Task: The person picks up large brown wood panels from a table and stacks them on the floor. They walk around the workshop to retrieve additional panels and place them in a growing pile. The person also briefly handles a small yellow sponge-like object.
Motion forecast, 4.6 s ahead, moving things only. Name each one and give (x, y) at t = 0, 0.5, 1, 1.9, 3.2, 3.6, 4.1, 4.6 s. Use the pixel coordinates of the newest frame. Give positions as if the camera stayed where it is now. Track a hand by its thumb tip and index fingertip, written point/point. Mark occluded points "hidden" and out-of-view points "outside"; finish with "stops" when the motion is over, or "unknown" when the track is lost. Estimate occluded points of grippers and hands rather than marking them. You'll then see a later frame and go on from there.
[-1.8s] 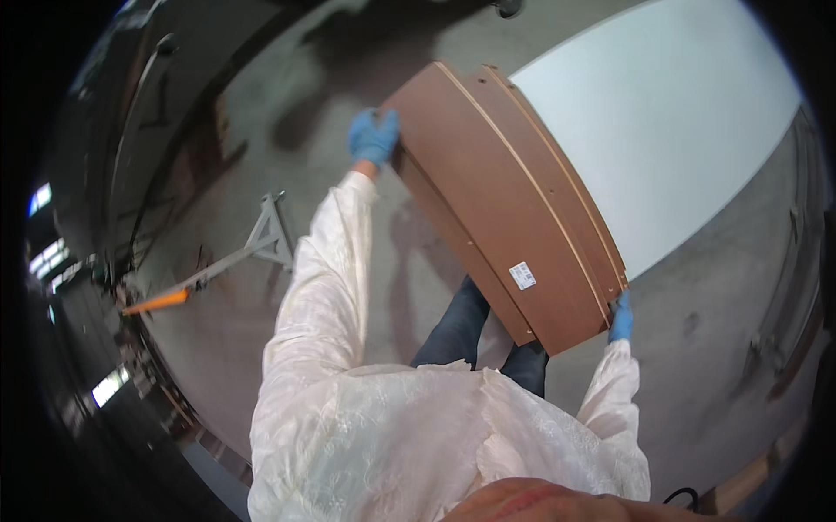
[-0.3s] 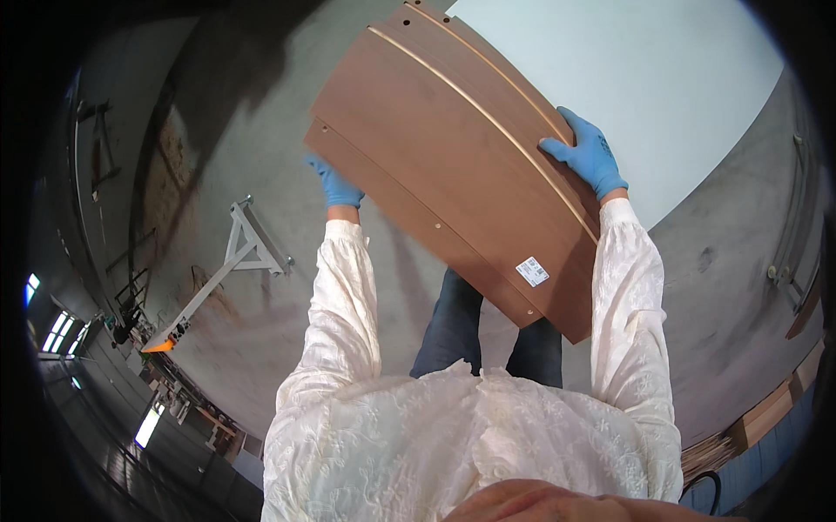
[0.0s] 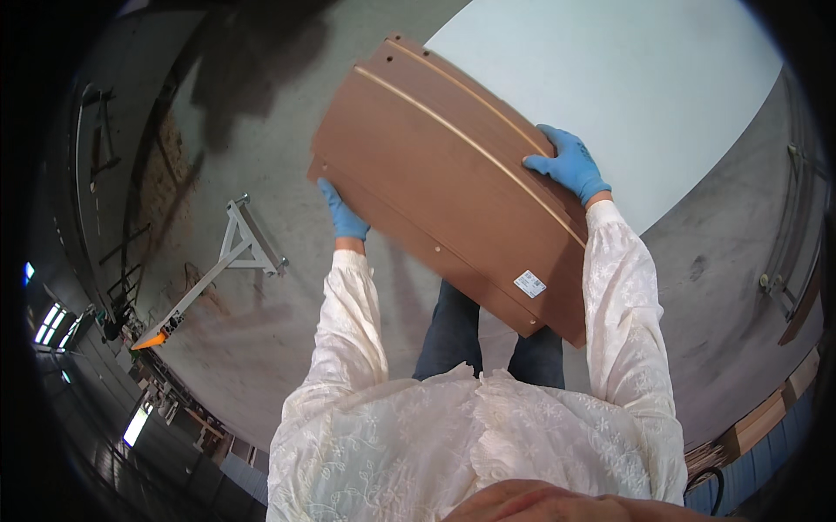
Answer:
stack of brown wood panels: (455, 189) (464, 198) (470, 194) (461, 215) (522, 217) (546, 218) (514, 195) (510, 204)
left hand: (320, 181)/(347, 163) (335, 209)/(352, 195) (303, 202)/(327, 187) (320, 230)/(339, 213) (383, 158)/(405, 153) (397, 187)/(418, 175) (376, 226)/(398, 208) (368, 246)/(390, 226)
right hand: (529, 159)/(538, 132) (575, 175)/(595, 159) (627, 178)/(612, 181) (614, 203)/(604, 201) (645, 284)/(638, 271) (682, 248)/(673, 237) (670, 189)/(652, 179) (671, 190)/(651, 179)

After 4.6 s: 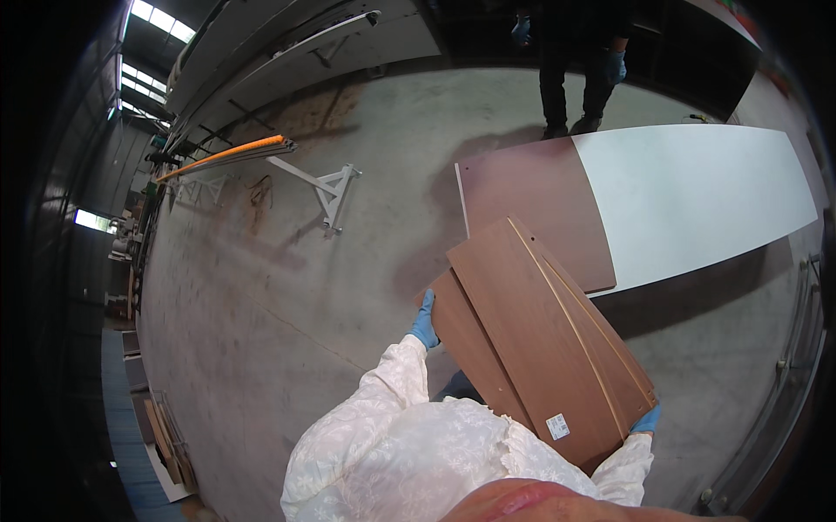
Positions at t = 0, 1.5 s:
left hand: (429, 291)/(448, 297) (432, 264)/(451, 273)

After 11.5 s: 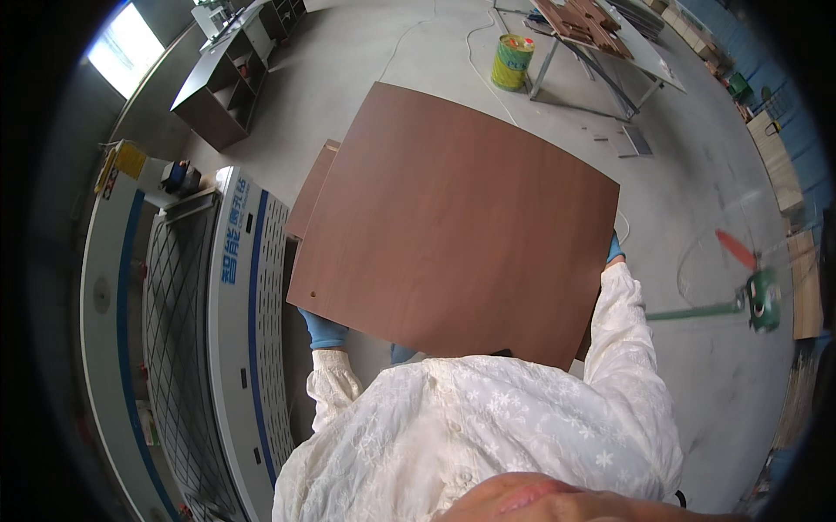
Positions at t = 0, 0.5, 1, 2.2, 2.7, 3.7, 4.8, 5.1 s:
stack of brown wood panels: (455, 224) (432, 100) (443, 54) outside outside (528, 12) (532, 4) (536, 3)
left hand: (299, 291)/(317, 271) (312, 111)/(328, 107) (351, 36)/(363, 35) outside outside outside outside outside

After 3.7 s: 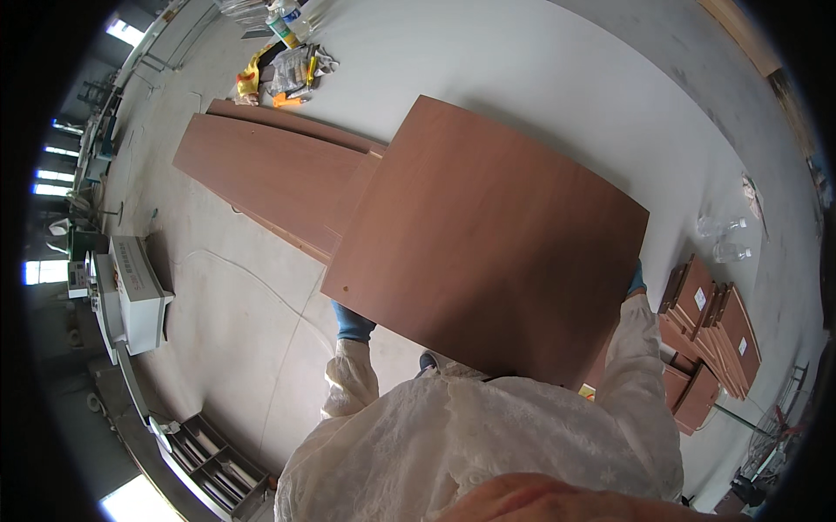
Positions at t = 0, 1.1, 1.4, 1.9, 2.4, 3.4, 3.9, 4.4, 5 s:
stack of brown wood panels: (486, 238) (506, 243) (516, 235) (516, 235) (516, 235) hidden hidden hidden hidden
left hand: (345, 281)/(357, 267) (340, 277)/(348, 276) (269, 289)/(283, 289) (504, 444)/(495, 446) (558, 445)/(553, 442) (656, 490)/(653, 488) (688, 478)/(686, 478) (712, 479)/(711, 479) (734, 451)/(732, 452)
right hand: (631, 251)/(616, 250) (513, 324)/(545, 301) (519, 333)/(547, 314) (518, 496)/(527, 491) (556, 518)/(556, 512) outside (646, 521)/(641, 521) (663, 512)/(659, 514) (709, 491)/(705, 492)

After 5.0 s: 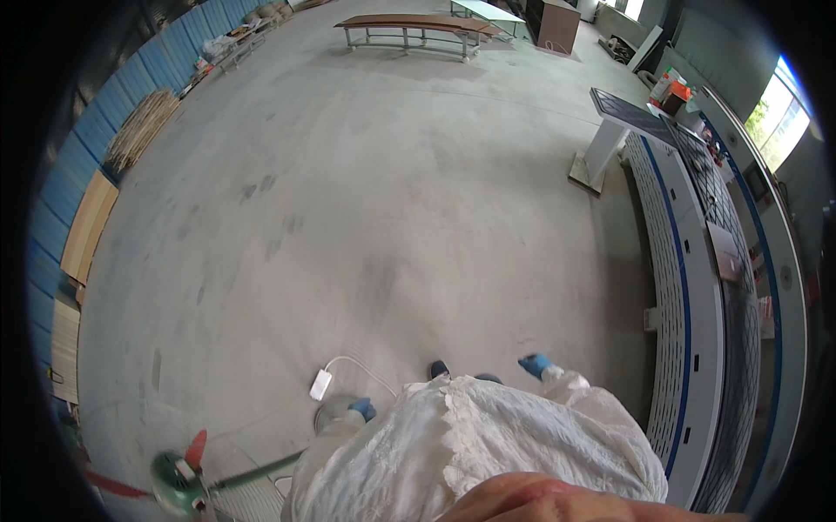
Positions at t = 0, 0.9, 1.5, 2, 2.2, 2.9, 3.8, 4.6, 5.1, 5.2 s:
left hand: (370, 393)/(374, 399) (335, 216)/(337, 220) (331, 95)/(332, 98) (309, 107)/(310, 109) (306, 97)/(306, 99) (311, 61)/(311, 63) (304, 44)/(305, 46) (324, 34)/(324, 37) (358, 20)/(359, 24) (363, 19)/(363, 24)
right hand: (518, 361)/(523, 362) (421, 125)/(426, 129) (416, 132)/(423, 139) (367, 60)/(372, 63) (360, 62)/(364, 66) (360, 57)/(365, 60) (343, 45)/(346, 47) (350, 27)/(352, 30) (375, 24)/(375, 27) (383, 22)/(383, 25)

